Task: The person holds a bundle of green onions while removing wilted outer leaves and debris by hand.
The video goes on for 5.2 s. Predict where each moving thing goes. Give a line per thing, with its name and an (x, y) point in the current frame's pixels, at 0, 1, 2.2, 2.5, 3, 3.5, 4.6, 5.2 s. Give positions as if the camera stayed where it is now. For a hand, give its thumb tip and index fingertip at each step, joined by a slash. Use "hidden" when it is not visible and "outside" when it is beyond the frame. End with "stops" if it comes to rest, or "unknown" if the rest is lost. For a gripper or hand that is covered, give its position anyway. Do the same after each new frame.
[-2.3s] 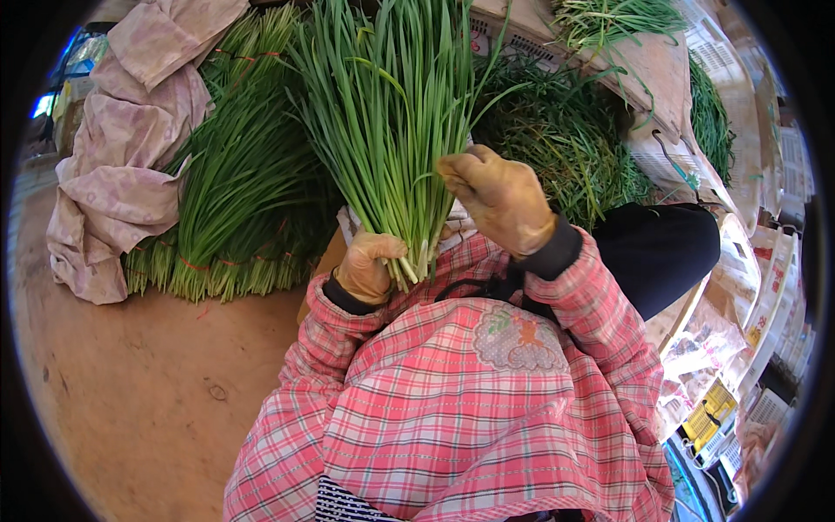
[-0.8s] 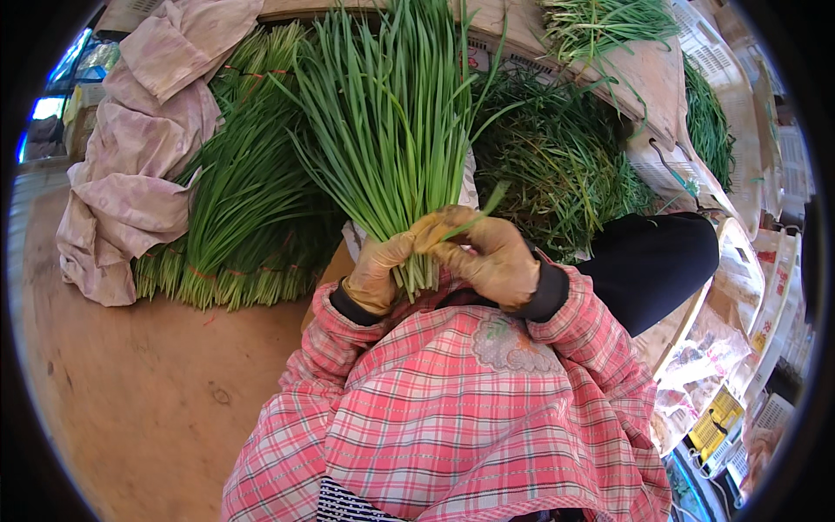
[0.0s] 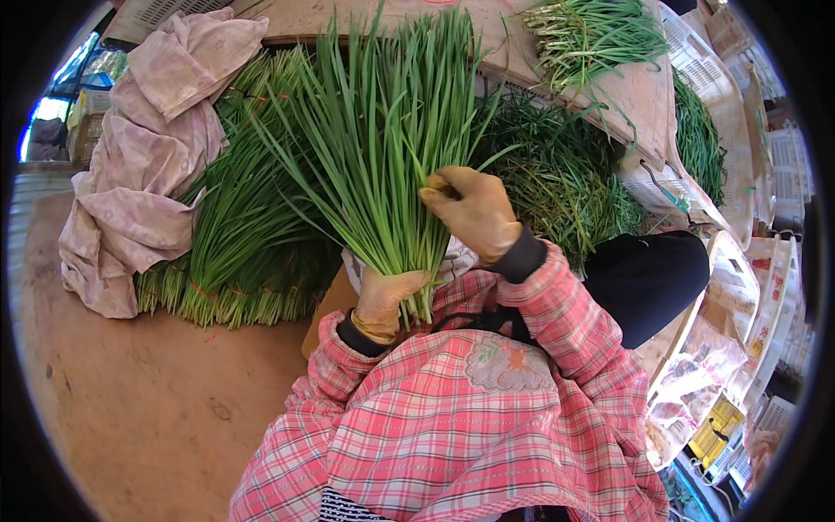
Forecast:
bundle of green onions: (391, 163) (396, 176) (391, 174) (397, 175) (394, 178) (385, 166) (398, 185) (395, 185)
left hand: (432, 273)/(431, 235) (421, 270)/(428, 244) (417, 276)/(424, 248) (423, 285)/(425, 253) (419, 286)/(423, 253) (415, 292)/(417, 253) (413, 295)/(411, 251) (416, 294)/(414, 245)
right hand: (426, 196)/(434, 188) (657, 276)/(649, 274) (487, 271)/(485, 267) (459, 244)/(460, 225) (513, 206)/(508, 207) (436, 177)/(445, 122) (460, 238)/(454, 215) (436, 237)/(429, 217)

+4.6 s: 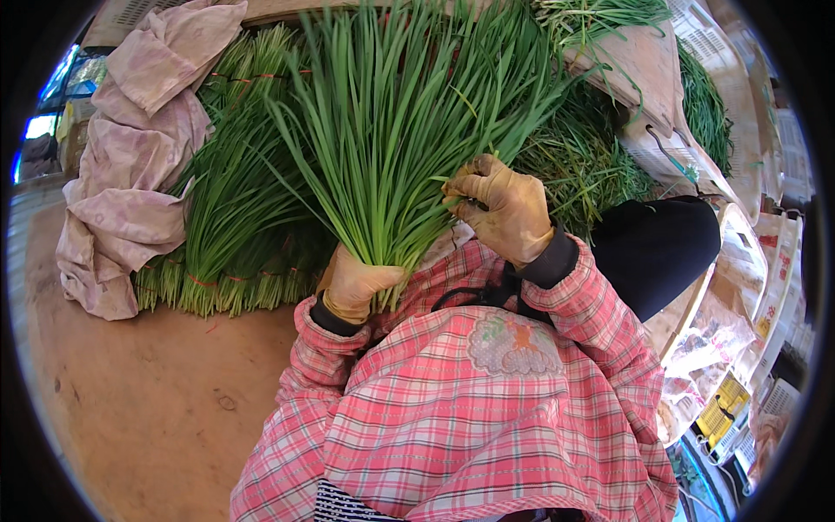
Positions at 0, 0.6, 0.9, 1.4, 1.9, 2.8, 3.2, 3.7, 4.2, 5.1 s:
bundle of green onions: (389, 154) (386, 153) (384, 154) (383, 156) (389, 147) (379, 140) (363, 147) (367, 139) (368, 136) (369, 146)
left hand: (411, 270)/(406, 223) (413, 269)/(409, 217) (410, 271)/(408, 218) (403, 269)/(403, 225) (390, 273)/(397, 228) (373, 274)/(373, 233) (375, 278)/(373, 226) (377, 277)/(376, 230) (378, 275)/(377, 232) (380, 276)/(372, 225)
right hand: (458, 206)/(450, 182) (432, 207)/(423, 185) (472, 218)/(465, 201) (528, 207)/(526, 192) (643, 190)/(648, 188) (694, 213)/(699, 209) (438, 192)/(422, 149) (428, 192)/(409, 169) (425, 207)/(405, 179) (449, 216)/(426, 179)

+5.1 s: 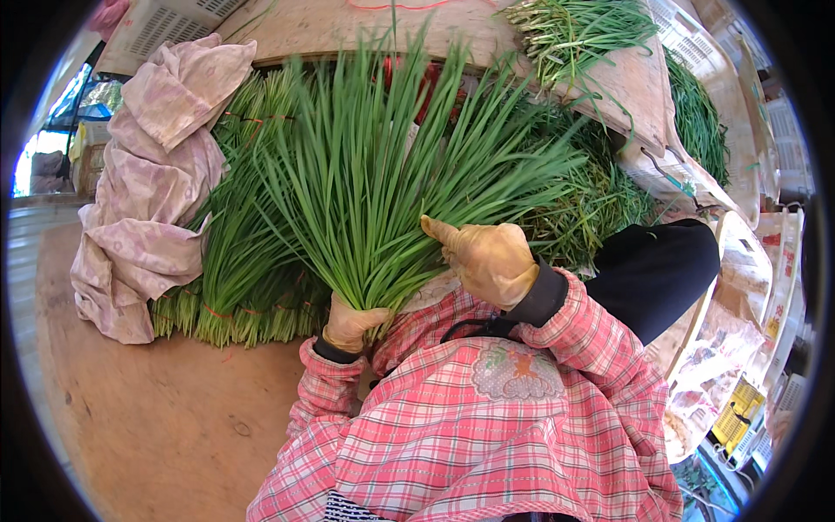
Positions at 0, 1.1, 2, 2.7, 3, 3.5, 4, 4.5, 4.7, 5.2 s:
left hand: (392, 311)/(383, 263) (382, 317)/(378, 269) (388, 315)/(381, 263) (375, 310)/(378, 277) (376, 314)/(374, 274) (378, 314)/(375, 270) (378, 312)/(375, 271) (384, 309)/(382, 255) (373, 318)/(372, 264) (363, 312)/(372, 260)
right hand: (454, 253)/(432, 220) (457, 264)/(445, 229) (498, 104)/(494, 116) (483, 202)/(465, 173) (444, 244)/(421, 198) (430, 235)/(406, 198) (461, 218)/(443, 196) (483, 165)/(470, 157) (569, 67)/(558, 49) (584, 192)/(594, 193)

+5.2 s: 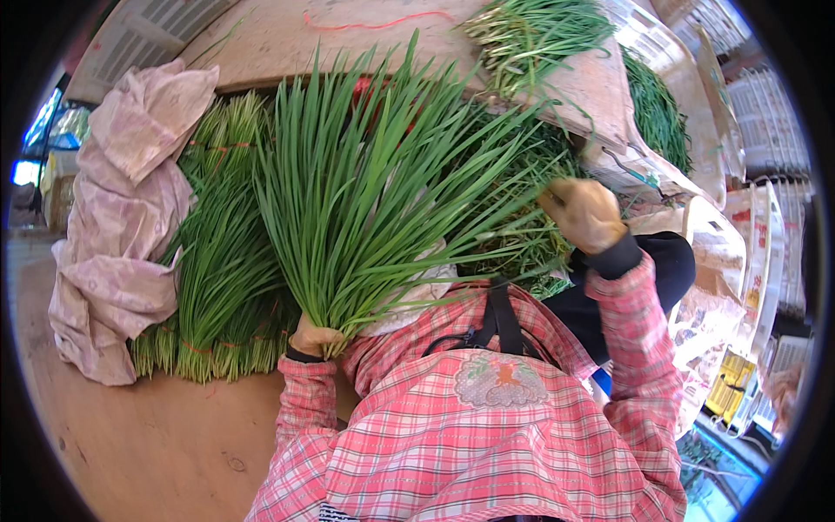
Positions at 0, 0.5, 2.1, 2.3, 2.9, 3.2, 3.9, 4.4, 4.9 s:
bundle of green onions: (350, 209) (348, 204) (334, 210) (328, 209) (323, 218) (325, 219) (330, 222) stops
single green onion stalk: hidden hidden (695, 231) (563, 213) (417, 214) (410, 231) (416, 264) (410, 263) (416, 258)
left hand: (341, 337)/(345, 284) (340, 337)/(340, 288) (327, 318)/(331, 291) (336, 319)/(339, 292) (350, 320)/(351, 293) (350, 320)/(350, 290) (346, 308)/(353, 291) (347, 307)/(353, 287) (355, 315)/(354, 281)
right hand: (549, 198)/(558, 197) (479, 116)/(469, 111) (795, 190)/(784, 176) unknown

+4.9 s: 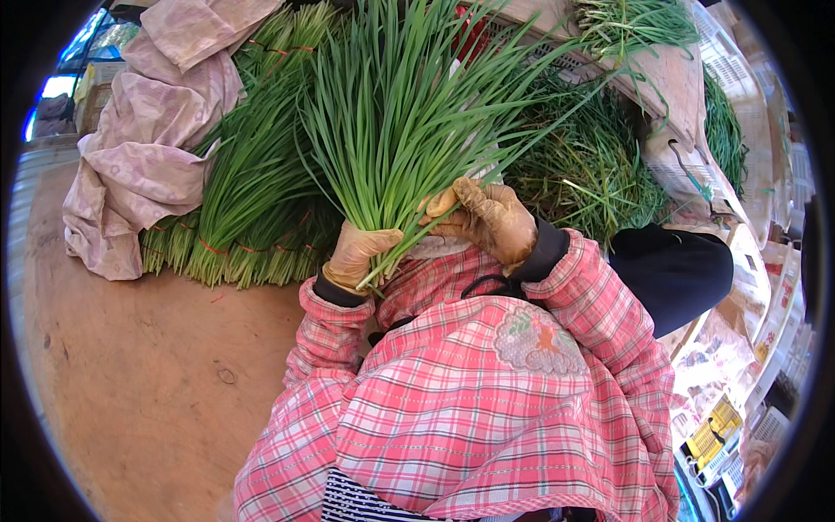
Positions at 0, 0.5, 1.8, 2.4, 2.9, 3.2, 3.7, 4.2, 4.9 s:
bundle of green onions: (395, 134) (397, 139) (401, 137) (401, 139) (404, 136) (395, 124) (387, 120) (396, 114) (424, 81)
left hand: (398, 231)/(402, 198) (408, 239)/(409, 196) (410, 228)/(412, 210) (419, 232)/(424, 211) (419, 247)/(424, 215) (403, 247)/(402, 209) (392, 257)/(386, 213) (387, 247)/(380, 200) (427, 218)/(385, 151)
right hand: (467, 180)/(442, 210) (458, 190)/(442, 210) (555, 222)/(538, 218) (426, 219)/(430, 235) (435, 222)/(434, 230) (575, 177)/(565, 175) (477, 194)/(475, 164) (630, 190)/(633, 176) (420, 210)/(410, 131)

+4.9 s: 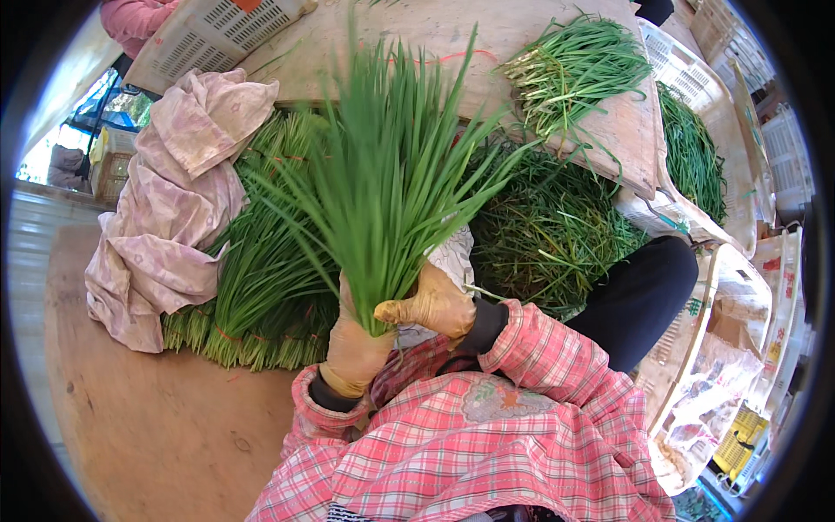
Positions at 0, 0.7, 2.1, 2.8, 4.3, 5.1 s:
bundle of green onions: (385, 202) (407, 197) (356, 208) (372, 208) (383, 215) (391, 215)
left hand: (403, 315)/(362, 263) (418, 334)/(384, 275) (376, 258)/(396, 215) (394, 252)/(413, 223) (398, 269)/(422, 229) (420, 260)/(439, 235)
right hand: (380, 320)/(378, 247) (390, 315)/(391, 266) (436, 209)/(436, 166) (460, 284)/(460, 240) (588, 226)/(577, 204) (465, 338)/(475, 324)

